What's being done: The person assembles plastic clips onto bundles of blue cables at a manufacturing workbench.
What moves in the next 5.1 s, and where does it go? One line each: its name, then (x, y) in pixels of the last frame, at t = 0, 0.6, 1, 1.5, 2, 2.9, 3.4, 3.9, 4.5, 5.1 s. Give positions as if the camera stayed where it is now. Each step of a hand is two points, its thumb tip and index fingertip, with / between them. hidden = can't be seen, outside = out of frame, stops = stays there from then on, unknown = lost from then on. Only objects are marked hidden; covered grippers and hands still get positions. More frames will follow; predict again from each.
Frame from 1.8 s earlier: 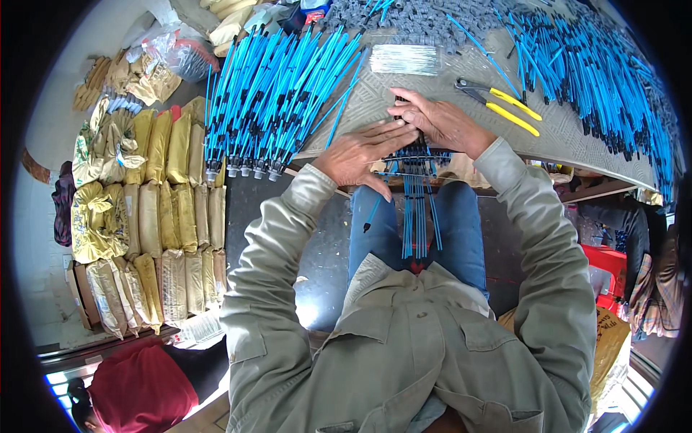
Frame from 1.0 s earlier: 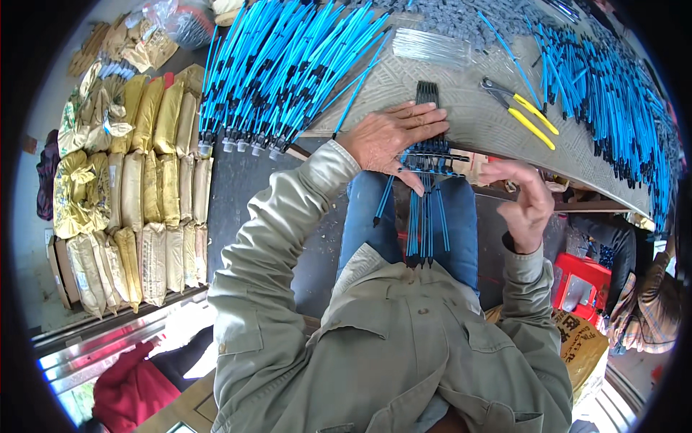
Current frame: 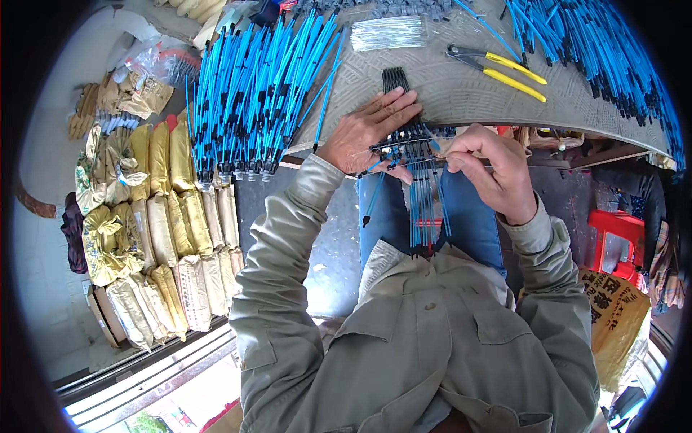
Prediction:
thin metal wire: hidden hidden hidden hidden hidden (419, 72) (419, 72) (411, 72) (402, 72) hidden
left hand: (411, 176)/(420, 107) (411, 171)/(419, 106) (414, 161)/(421, 107) (418, 168)/(424, 104) (419, 171)/(422, 106) (403, 159)/(422, 106) (414, 169)/(421, 106) (419, 176)/(423, 104) (417, 178)/(422, 103) (421, 172)/(424, 111)
right hand: (456, 156)/(459, 155) (452, 163)/(458, 159) (450, 169)/(452, 166) (411, 22)/(414, 22) (410, 22)/(410, 23) (455, 77)/(439, 71) (456, 74)/(440, 69) (438, 68)/(428, 66) (420, 68)/(417, 67) (463, 99)/(457, 84)

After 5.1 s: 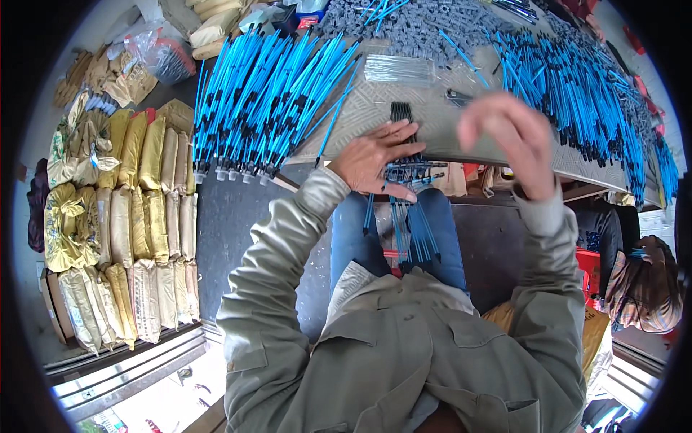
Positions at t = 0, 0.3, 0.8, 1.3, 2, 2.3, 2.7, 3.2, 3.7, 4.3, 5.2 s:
bundle of blue ribs with black joints: (407, 182) (405, 205) (405, 200) (414, 186) (407, 177) (453, 156) (454, 237) (457, 238) (464, 239) (481, 253) (476, 253)
left hand: (412, 199)/(422, 146) (409, 188)/(423, 143) (407, 181)/(415, 132) (425, 186)/(415, 142) (413, 177)/(406, 144) (449, 198)/(452, 163) (456, 257)/(462, 242) (451, 251)/(444, 210) (426, 276)/(429, 254) (430, 292)/(431, 284) (429, 258)/(440, 257)
right hand: (479, 139)/(474, 128) (425, 195)/(418, 173) (405, 185)/(403, 163) (428, 158)/(429, 147) (397, 165)/(388, 145) (451, 127)/(435, 112) (457, 207)/(446, 197) (461, 199)/(450, 193) (469, 210)/(456, 203) (486, 231)/(476, 220) (473, 238)/(464, 230)

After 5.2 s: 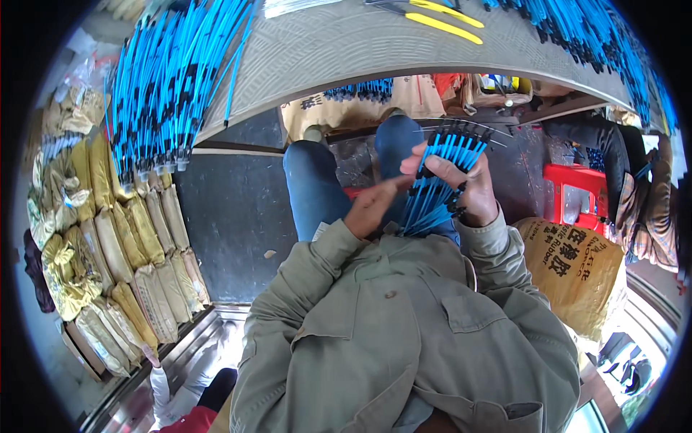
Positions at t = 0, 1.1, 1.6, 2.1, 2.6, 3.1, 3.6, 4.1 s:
bundle of blue ribs with black joints: (441, 182) (432, 170) (434, 168) (438, 182) (420, 194) (417, 188) (418, 190) (405, 194)
grey plastic hub: hidden hidden outside (350, 132) (369, 137) (380, 134) (390, 137) (378, 141)
left hand: (395, 193)/(410, 189) outside outside (329, 118)/(352, 123) (351, 129)/(367, 123) (354, 129)/(372, 119) (393, 164)/(382, 121) (388, 174)/(369, 126)
right hand: (433, 164)/(421, 154) (417, 159)/(407, 149) (420, 159)/(410, 149) (430, 170)/(413, 165) (402, 185)/(392, 175) (399, 183)/(386, 166) (400, 186)/(390, 175) (388, 190)/(381, 179)

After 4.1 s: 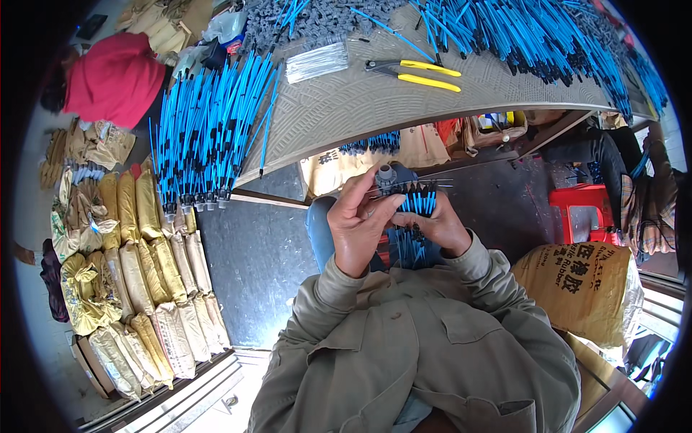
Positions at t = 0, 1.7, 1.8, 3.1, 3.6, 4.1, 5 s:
bundle of blue ribs with black joints: (411, 219) (411, 224) (411, 224) (409, 235) stops
grey plastic hub: (386, 178) (378, 197) (377, 197) (378, 215) (375, 215) (371, 216) (379, 219)
left hand: (396, 203)/(378, 166) (381, 213)/(373, 184) (379, 213)/(372, 185) (376, 233)/(378, 201) (368, 232)/(373, 201) (362, 232)/(376, 204) (368, 233)/(383, 209)
right hand: (397, 218)/(391, 209) (399, 220)/(399, 201) (399, 220)/(399, 202) (398, 239)/(399, 214) (399, 241)/(397, 225) (395, 235)/(391, 222) (396, 248)/(400, 226)

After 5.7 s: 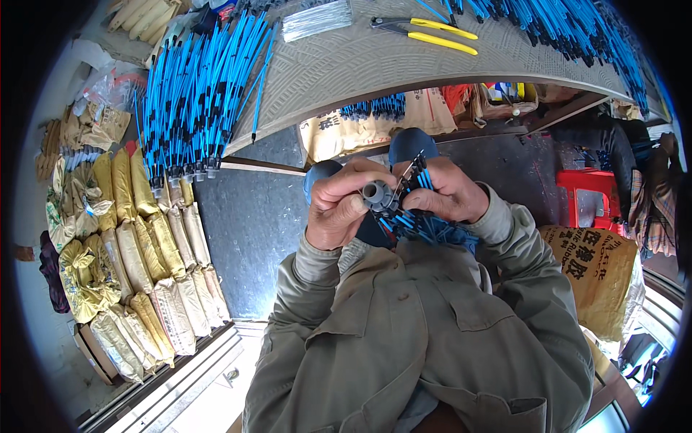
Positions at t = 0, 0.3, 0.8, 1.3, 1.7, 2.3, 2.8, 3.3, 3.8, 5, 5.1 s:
bundle of blue ribs with black joints: (416, 216) (417, 211) (414, 213) (431, 228) (447, 213) (448, 188) (421, 201) (392, 185) (400, 185) (405, 163) (410, 159)
grey plastic hub: (376, 195) (386, 199) (385, 199) (402, 222) (417, 218) (435, 169) (405, 185) (353, 164) (361, 164) (366, 123) (371, 117)
left hand: (364, 209)/(387, 183) (371, 208)/(394, 185) (368, 207)/(393, 186) (379, 236)/(408, 211) (427, 256)/(432, 217) (424, 193)/(436, 153) (401, 202)/(406, 171) (359, 184)/(350, 153) (371, 182)/(364, 149) (372, 140)/(362, 115) (380, 134)/(370, 107)
right hand: (406, 211)/(403, 197) (407, 205)/(398, 194) (400, 224)/(400, 206) (417, 244)/(415, 225) (432, 246)/(430, 221) (416, 191)/(444, 189) (393, 207)/(424, 201) (378, 192)/(393, 176) (384, 188)/(401, 178) (418, 170)/(422, 137) (428, 168)/(428, 143)

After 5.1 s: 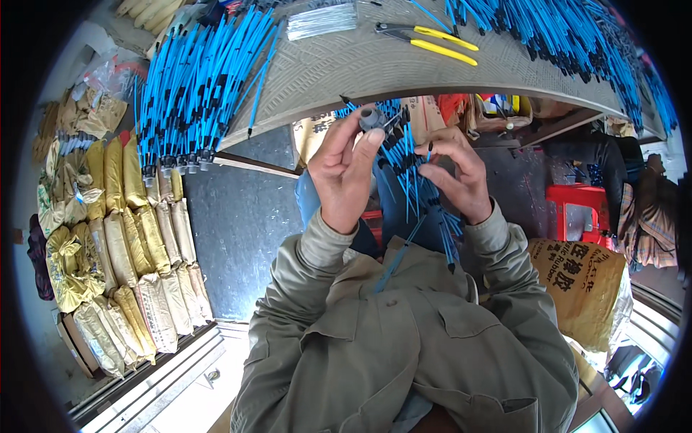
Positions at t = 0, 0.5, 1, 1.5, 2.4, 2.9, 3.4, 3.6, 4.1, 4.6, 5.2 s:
bundle of blue ribs with black joints: (405, 162) (418, 174) (411, 171) (400, 166) (399, 176) (403, 181) (407, 180) (415, 172) (407, 162) (405, 168) (368, 170)
grey plastic hub: (371, 118) (384, 105) (383, 118) (375, 121) (372, 141) (375, 142) (366, 126) (381, 112) (376, 93) (369, 87) (325, 133)
left hand: (379, 135)/(370, 108) (390, 126)/(381, 97) (387, 138)/(381, 109) (383, 139)/(374, 109) (380, 158)/(374, 126) (383, 160)/(376, 126) (384, 144)/(371, 113) (396, 128)/(381, 102) (393, 106)/(384, 90) (386, 101)/(380, 88) (336, 144)/(336, 122)
right hand: (422, 173)/(424, 148) (425, 153)/(424, 145) (413, 144)/(424, 128) (396, 155)/(400, 123) (389, 164)/(391, 138) (391, 168)/(395, 145) (396, 163)/(396, 133) (425, 162)/(420, 134) (489, 187)/(419, 191) (460, 269)/(385, 242) (367, 171)/(371, 139)

